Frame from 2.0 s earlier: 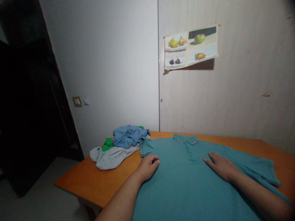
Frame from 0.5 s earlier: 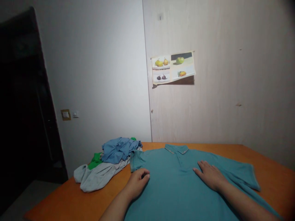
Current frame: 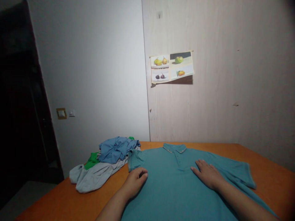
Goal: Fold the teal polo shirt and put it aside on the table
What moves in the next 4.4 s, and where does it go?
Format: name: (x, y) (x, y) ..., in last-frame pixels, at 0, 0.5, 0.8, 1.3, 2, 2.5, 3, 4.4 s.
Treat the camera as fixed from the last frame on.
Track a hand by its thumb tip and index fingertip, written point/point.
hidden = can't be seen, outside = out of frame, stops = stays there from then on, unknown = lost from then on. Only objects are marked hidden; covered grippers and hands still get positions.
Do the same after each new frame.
left hand: (148, 175)/(149, 176) (142, 165)/(141, 169) (134, 161)/(134, 164) (142, 175)/(142, 176) (144, 175)/(142, 177) (153, 196)/(149, 180) (150, 209)/(147, 190) (145, 218)/(145, 202)
right hand: (192, 169)/(196, 162) (193, 168)/(197, 162) (193, 168)/(197, 162) (193, 167)/(196, 161) (183, 193)/(184, 177) (228, 207)/(225, 190) outside/(226, 205) outside/(226, 210)

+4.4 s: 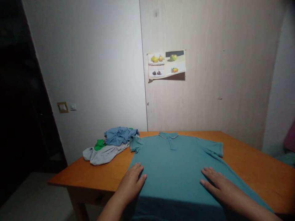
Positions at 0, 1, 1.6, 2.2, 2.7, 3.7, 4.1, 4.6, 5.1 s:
teal polo shirt: (173, 172) (173, 172) (173, 172) (173, 172) (173, 172) (167, 166) (167, 166) (168, 168) (168, 165)
left hand: (144, 176)/(144, 169) (155, 158)/(149, 151) (160, 150)/(153, 145) stops
right hand: (202, 183)/(201, 172) (183, 157)/(186, 151) (182, 150)/(186, 146) (174, 147)/(178, 144) (173, 149)/(171, 148) (171, 154)/(171, 156) (175, 158)/(176, 159) (179, 148)/(180, 150) (172, 139)/(171, 138)

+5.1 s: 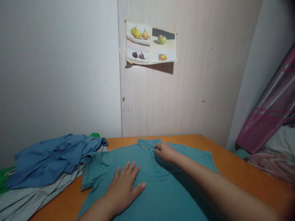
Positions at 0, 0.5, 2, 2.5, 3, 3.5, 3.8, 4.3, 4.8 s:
teal polo shirt: (150, 195) (148, 190) (148, 198) (146, 202) (149, 199) (153, 198) (154, 197) (152, 195) (153, 189)
right hand: (157, 150)/(154, 149) (151, 147)/(150, 149) (148, 164)/(153, 153) (147, 163)/(152, 153) unknown

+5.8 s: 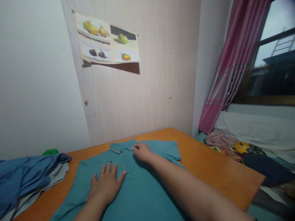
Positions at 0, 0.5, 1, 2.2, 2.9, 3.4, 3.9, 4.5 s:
left hand: (124, 172)/(115, 164) (124, 173)/(116, 164) (124, 173)/(116, 164) (125, 172)/(116, 164) (125, 173)/(116, 165) (126, 171)/(116, 164) (126, 163)/(116, 159) (106, 180)/(101, 169)

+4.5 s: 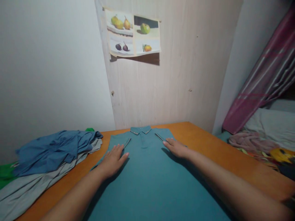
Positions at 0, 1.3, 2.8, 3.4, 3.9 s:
left hand: (127, 155)/(124, 147) (116, 212)/(111, 187) (102, 211)/(102, 212) stops

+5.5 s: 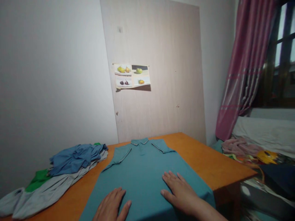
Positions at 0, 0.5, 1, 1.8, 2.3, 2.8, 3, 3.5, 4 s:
left hand: (127, 205)/(125, 193) (128, 206)/(126, 194) (129, 206)/(127, 194) (127, 208)/(127, 200) (115, 220)/(115, 213) outside/(115, 213) outside/(115, 213) outside (99, 220)/(100, 218)
right hand: (162, 193)/(162, 177) (163, 194)/(163, 179) (165, 196)/(164, 180) (166, 195)/(164, 180) (185, 184)/(181, 183) (193, 179)/(190, 180) (193, 179)/(191, 181) (198, 184)/(194, 185) (199, 184)/(196, 185)

